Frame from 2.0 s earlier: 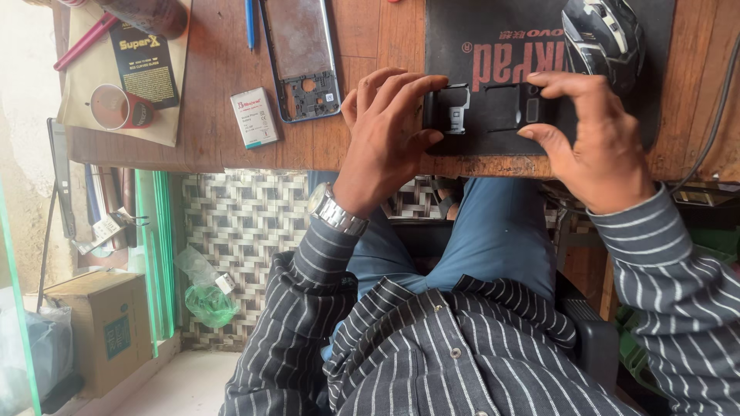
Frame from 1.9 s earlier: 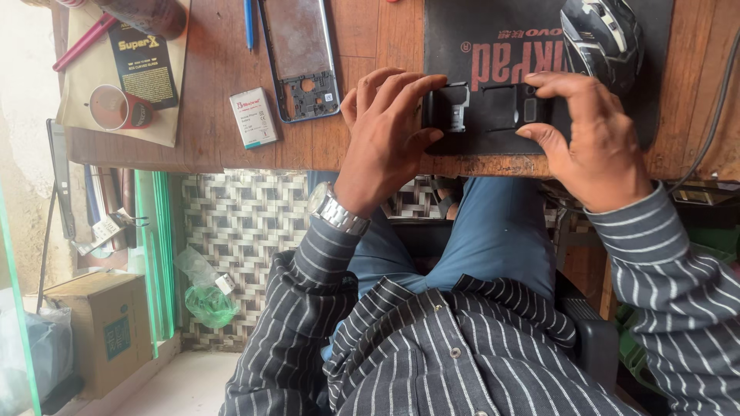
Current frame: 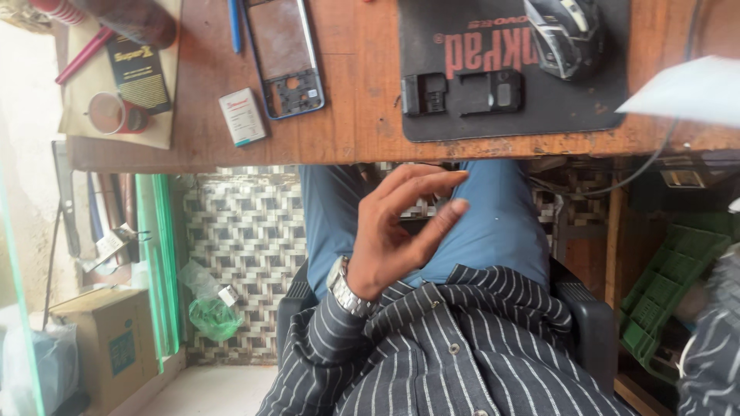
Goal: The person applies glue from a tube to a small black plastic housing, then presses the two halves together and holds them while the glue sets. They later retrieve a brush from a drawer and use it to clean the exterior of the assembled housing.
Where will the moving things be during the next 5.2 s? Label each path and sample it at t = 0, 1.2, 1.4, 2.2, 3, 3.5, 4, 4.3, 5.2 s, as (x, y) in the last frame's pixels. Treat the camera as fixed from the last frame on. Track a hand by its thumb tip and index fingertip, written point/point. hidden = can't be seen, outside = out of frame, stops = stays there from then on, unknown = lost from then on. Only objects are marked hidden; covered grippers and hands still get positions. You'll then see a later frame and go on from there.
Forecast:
blue and white T-7000 glue tube: (694, 92) (481, 209) (499, 199) (554, 150) (569, 140) (540, 129) (520, 117) stops
small white glue cap: hidden (422, 172) (457, 160) hidden hidden hidden hidden hidden hidden
short black plastic housing half: (424, 94) (424, 94) (424, 94) (424, 94) (425, 110) (417, 104) stops
left hand: (466, 208)/(465, 173) (439, 158)/(422, 162) (455, 171)/(458, 148) (425, 121)/(424, 78) (439, 115)/(435, 105) (422, 95)/(427, 93) (417, 92)/(430, 86) stops
right hand: (656, 157)/(730, 126) (457, 234)/(475, 178) (474, 226)/(486, 167) (547, 171)/(568, 127) (571, 160)/(608, 131) (545, 148)/(585, 125) (531, 133)/(563, 113) (528, 129)/(559, 110) (529, 125)/(558, 111)

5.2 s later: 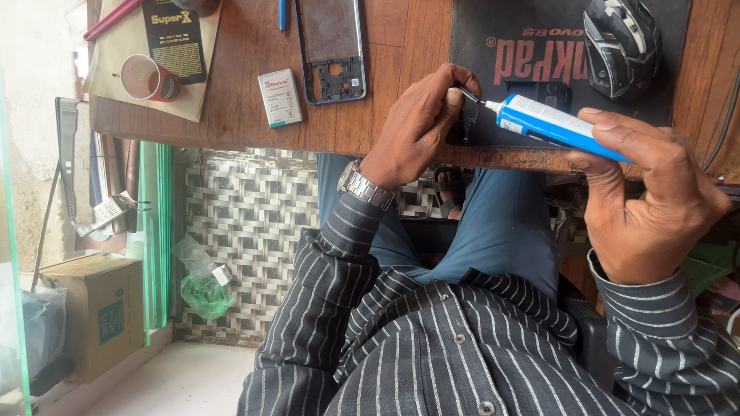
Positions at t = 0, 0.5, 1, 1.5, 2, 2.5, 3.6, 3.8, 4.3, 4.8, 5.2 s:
short black plastic housing half: (468, 106) (468, 106) (468, 106) (469, 107) (469, 107) (467, 106) (454, 90) stops
left hand: (462, 93)/(468, 87) (461, 92)/(469, 90) (463, 91)/(471, 89) (463, 92)/(470, 89) (463, 90)/(472, 88) (462, 91)/(469, 87) (441, 79)/(457, 75) stops
right hand: (570, 140)/(606, 130) (570, 141)/(606, 129) (570, 140)/(604, 133) (574, 139)/(603, 133) (575, 140)/(606, 133) (573, 141)/(608, 130) (569, 154)/(606, 142) stops

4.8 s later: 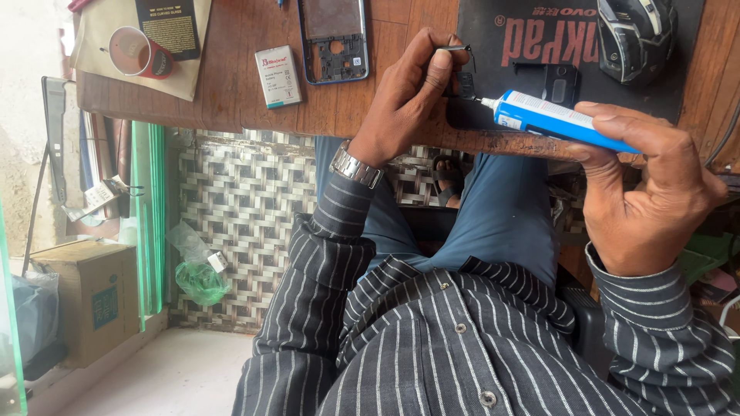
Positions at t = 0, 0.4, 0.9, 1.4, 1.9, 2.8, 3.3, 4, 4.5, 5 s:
blue and white T-7000 glue tube: (564, 121) (565, 119) (562, 121) (571, 117) (574, 80) (574, 90) (574, 94) (631, 106) (723, 159) (708, 157)
short black plastic housing half: (460, 73) (459, 72) (460, 72) (460, 72) (463, 77) (464, 77) (463, 76) (465, 75) (479, 76) (485, 82)
left hand: (446, 61)/(461, 59) (446, 60)/(461, 58) (446, 59)/(460, 56) (446, 58)/(460, 54) (450, 64)/(463, 57) (452, 64)/(466, 55) (452, 65)/(466, 54) (455, 63)/(469, 51) (475, 59)/(469, 45) (464, 56)/(466, 44)
right hand: (575, 140)/(611, 129) (576, 138)/(612, 126) (578, 140)/(611, 134) (580, 140)/(614, 129) (586, 115)/(622, 95) (584, 119)/(620, 103) (584, 122)/(619, 107) (657, 132)/(674, 117) (735, 161)/(738, 135) (678, 175)/(716, 141)

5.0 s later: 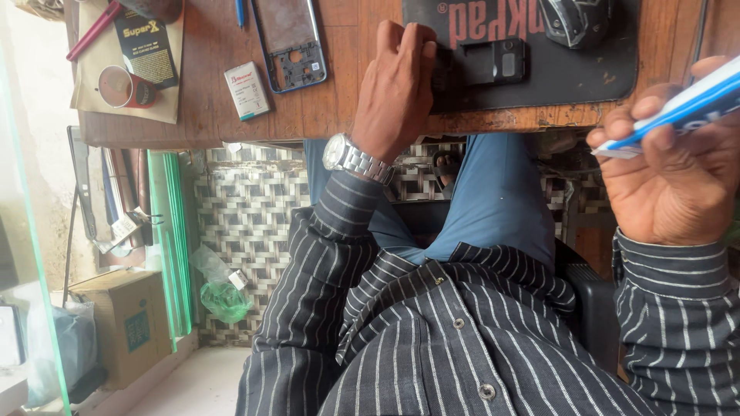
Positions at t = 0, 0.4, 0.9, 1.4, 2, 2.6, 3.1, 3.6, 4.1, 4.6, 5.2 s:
blue and white T-7000 glue tube: (682, 111) (694, 120) (501, 150) (489, 162) (491, 161) (492, 162) (492, 162) (480, 167) (478, 119) (467, 93) (473, 50)
small white glue cap: hidden hidden (430, 131) (445, 140) (450, 142) (452, 145) (451, 144) (459, 127) (468, 45) (458, 27) outside
left hand: (426, 50)/(427, 37) (378, 85)/(383, 49) (429, 145)/(425, 124) (440, 146)/(430, 130) (447, 151)/(436, 136) (448, 153)/(436, 137) (448, 152)/(436, 136) (450, 119)/(442, 107) (457, 41)/(459, 22) (450, 31)/(454, 13) (489, 72)/outside
right hand: (654, 133)/(689, 93) (650, 117)/(682, 97) (464, 157)/(473, 163) (454, 165)/(473, 162) (460, 164)/(482, 164) (461, 166)/(481, 164) (462, 166)/(484, 166) (447, 184)/(461, 176) (454, 124)/(451, 120) (447, 87)/(442, 98) (446, 87)/(462, 51)

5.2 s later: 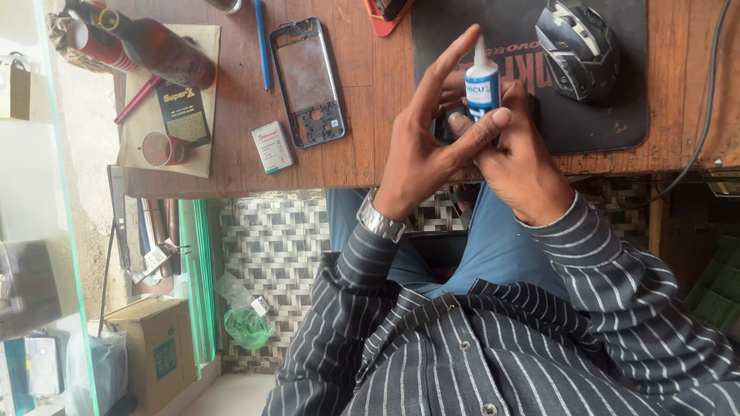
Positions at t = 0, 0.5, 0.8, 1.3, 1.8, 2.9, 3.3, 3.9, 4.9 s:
blue and white T-7000 glue tube: (483, 98) (452, 111) (465, 123) (472, 124) (476, 122) hidden hidden hidden hidden
small white glue cap: (480, 52) (503, 84) (516, 95) (532, 89) (530, 111) hidden hidden hidden hidden
black plastic housing half with prongs: (530, 111) (530, 111) (530, 111) (530, 111) (530, 111) (530, 111) (530, 111) (506, 116) (517, 123)
left hand: (499, 122)/(464, 48) (474, 132)/(467, 77) (492, 144)/(485, 83) (500, 148)/(492, 89) (482, 146)/(497, 87) (441, 147)/(429, 67) (437, 145)/(443, 86) (439, 134)/(436, 87) (511, 138)/(498, 124)
right hand: (458, 131)/(473, 96) (521, 110)/(537, 43) (522, 88)/(538, 73) (517, 98)/(545, 78) (517, 116)/(540, 110) outside (705, 74)/(730, 60) (502, 138)/(507, 89) unknown

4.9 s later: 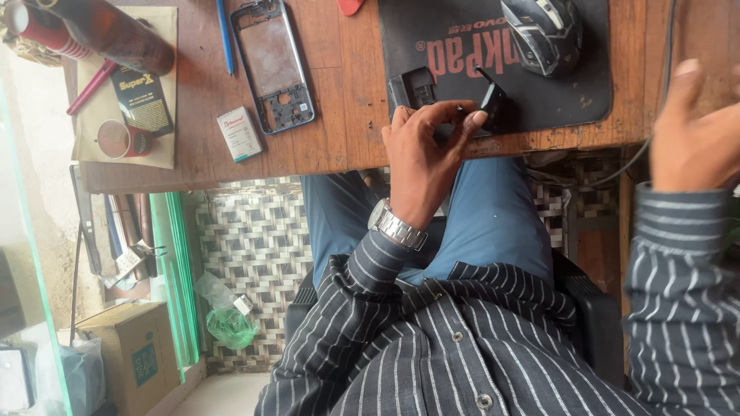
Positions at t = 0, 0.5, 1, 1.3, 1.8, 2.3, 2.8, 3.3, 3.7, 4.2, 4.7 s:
blue and white T-7000 glue tube: hidden hidden hidden (508, 243) (470, 210) (487, 201) (494, 188) (594, 134) (589, 134) (542, 140) (531, 128)
small white glue cap: hidden hidden hidden (517, 196) (470, 177) (430, 161) hidden hidden hidden hidden hidden
black plastic housing half with prongs: (488, 102) (481, 103) (481, 106) (481, 106) (481, 106) (481, 106) (481, 106) (481, 106) (475, 110) (501, 134) (498, 127)
left hand: (483, 119)/(470, 105) (481, 129)/(453, 100) (496, 184)/(491, 152) (519, 211)/(537, 195) (436, 173)/(459, 173) (427, 178)/(436, 152) (423, 149)/(425, 149) (445, 141)/(427, 117) (456, 129)/(452, 126) (479, 155)/(481, 143) (508, 179)/(482, 83)

